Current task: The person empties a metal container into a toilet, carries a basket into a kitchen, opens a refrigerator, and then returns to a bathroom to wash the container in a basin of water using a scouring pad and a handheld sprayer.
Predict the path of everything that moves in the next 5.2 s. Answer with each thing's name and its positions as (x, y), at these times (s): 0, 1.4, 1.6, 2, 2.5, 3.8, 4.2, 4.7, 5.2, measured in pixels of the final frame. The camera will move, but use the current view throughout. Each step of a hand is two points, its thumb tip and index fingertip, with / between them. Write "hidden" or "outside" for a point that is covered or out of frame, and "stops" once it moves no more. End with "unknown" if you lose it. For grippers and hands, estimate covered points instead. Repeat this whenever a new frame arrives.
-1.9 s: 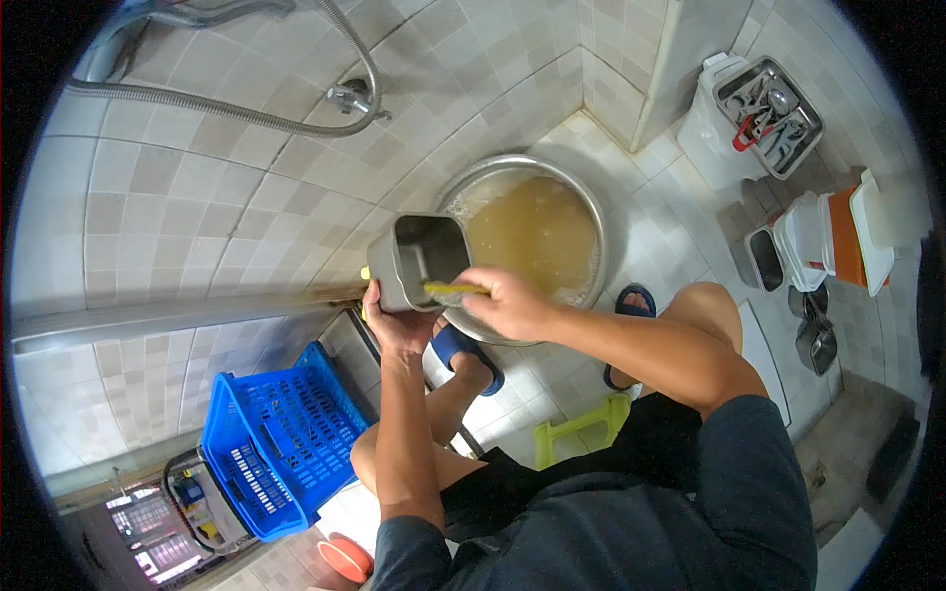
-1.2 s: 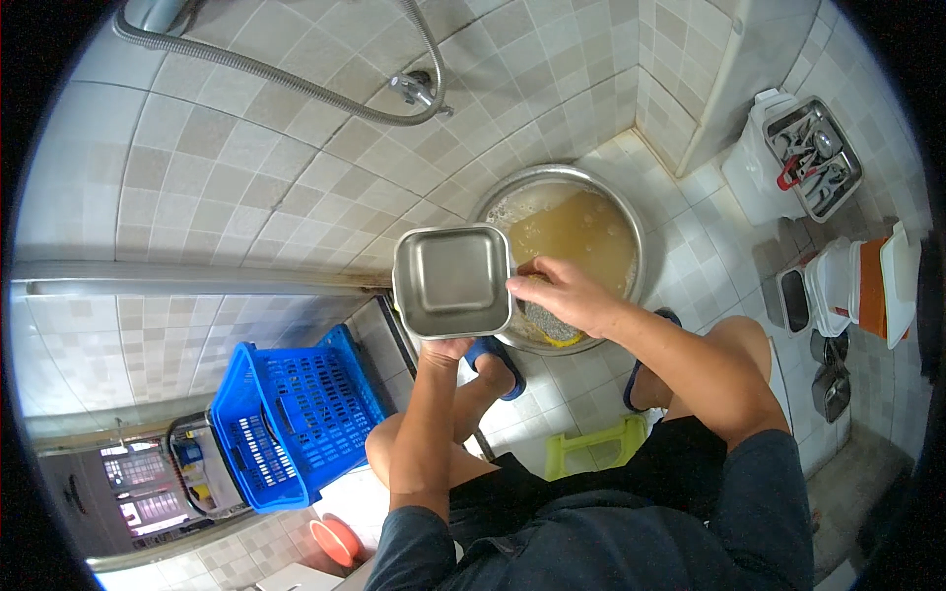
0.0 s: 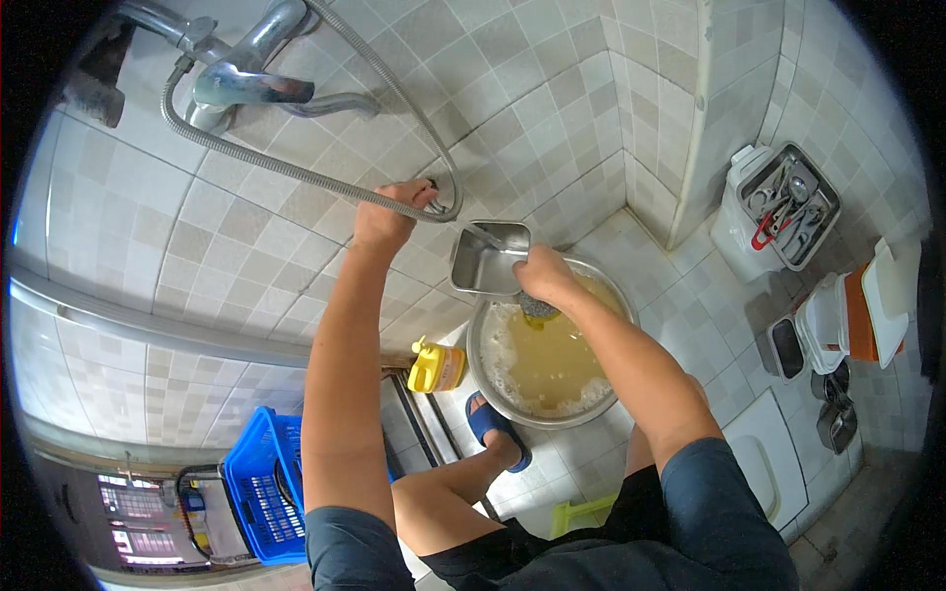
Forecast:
square stainless steel container: (491, 259) (547, 272) (552, 295) (537, 299) (553, 305) (528, 308) (505, 305) (485, 309) (488, 287)
steel scouring pad with yellow handle: (537, 307) (581, 323) (587, 340) (571, 341) (590, 346) (611, 296) (598, 303) (580, 316) (569, 330)
left hand: (435, 195)/(427, 190) (476, 361)/(475, 356) (468, 354)/(463, 353) (464, 355)/(460, 353) (499, 361)/(492, 349) (483, 311)/(500, 307) (457, 312)/(473, 306) (442, 313)/(457, 306) (458, 287)/(470, 287)
right hand: (519, 266)/(530, 267) (572, 286)/(582, 279) (573, 291)/(576, 285) (558, 309)/(568, 306) (580, 309)/(588, 300) (609, 262)/(612, 262) (598, 276)/(600, 276) (581, 293)/(584, 293) (578, 306)/(574, 305)

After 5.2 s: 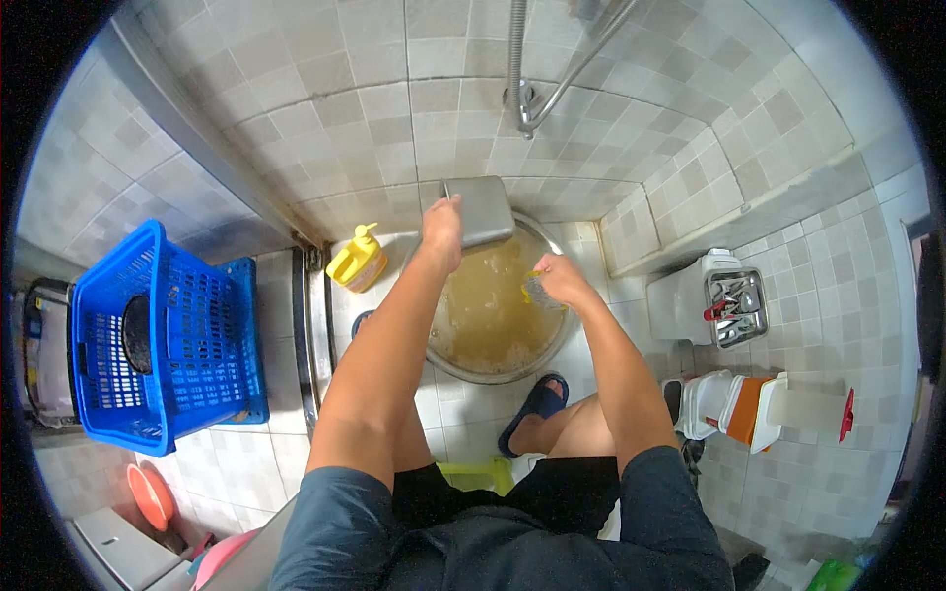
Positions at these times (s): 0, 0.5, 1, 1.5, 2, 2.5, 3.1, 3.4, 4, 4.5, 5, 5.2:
square stainless steel container: (479, 211) (481, 211) (493, 219) (492, 208) (521, 189) (521, 183) (528, 187) (521, 202) (522, 207) (501, 201) (539, 231) (544, 247)
steel scouring pad with yellow handle: (540, 291) (552, 319) (566, 334) stops
left hand: (453, 194)/(458, 201) (464, 191)/(460, 197) (472, 197)/(462, 202) (477, 191)/(472, 197) (510, 175)/(516, 176) (503, 175)/(510, 173) (514, 181)/(520, 175) (505, 188)/(508, 190) (470, 181)/(490, 191) (456, 176)/(483, 183) (502, 184)/(509, 212) (521, 211)/(503, 231)
right hand: (541, 275)/(534, 272) (557, 305)/(551, 300) (576, 325)/(574, 320) (583, 229)/(587, 228) (522, 100)/(530, 95) (534, 101)/(528, 94) (537, 99)/(530, 91) (524, 102)/(524, 99) (605, 208)/(612, 204) (599, 237)/(596, 238) (539, 261)/(604, 224) (532, 277)/(598, 227)

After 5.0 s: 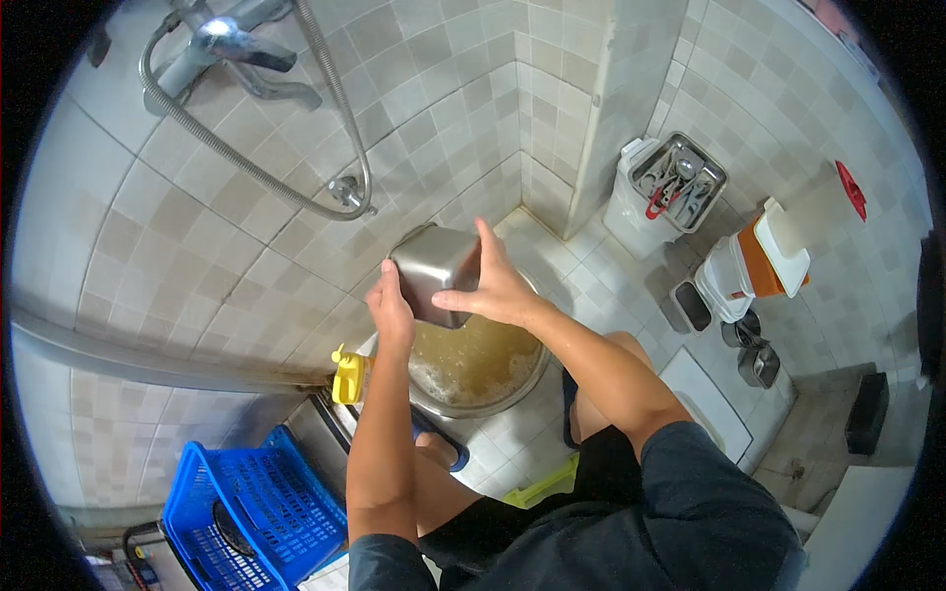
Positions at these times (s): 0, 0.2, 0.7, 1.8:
square stainless steel container: (436, 273) (445, 284) (447, 300) (477, 348)
left hand: (385, 262)/(409, 274) (406, 274)/(410, 294) (401, 284)/(408, 288) (377, 306)/(365, 303)
right hand: (442, 301)/(486, 223) (445, 317)/(479, 231) (457, 327)/(485, 251) (488, 368)/(499, 330)

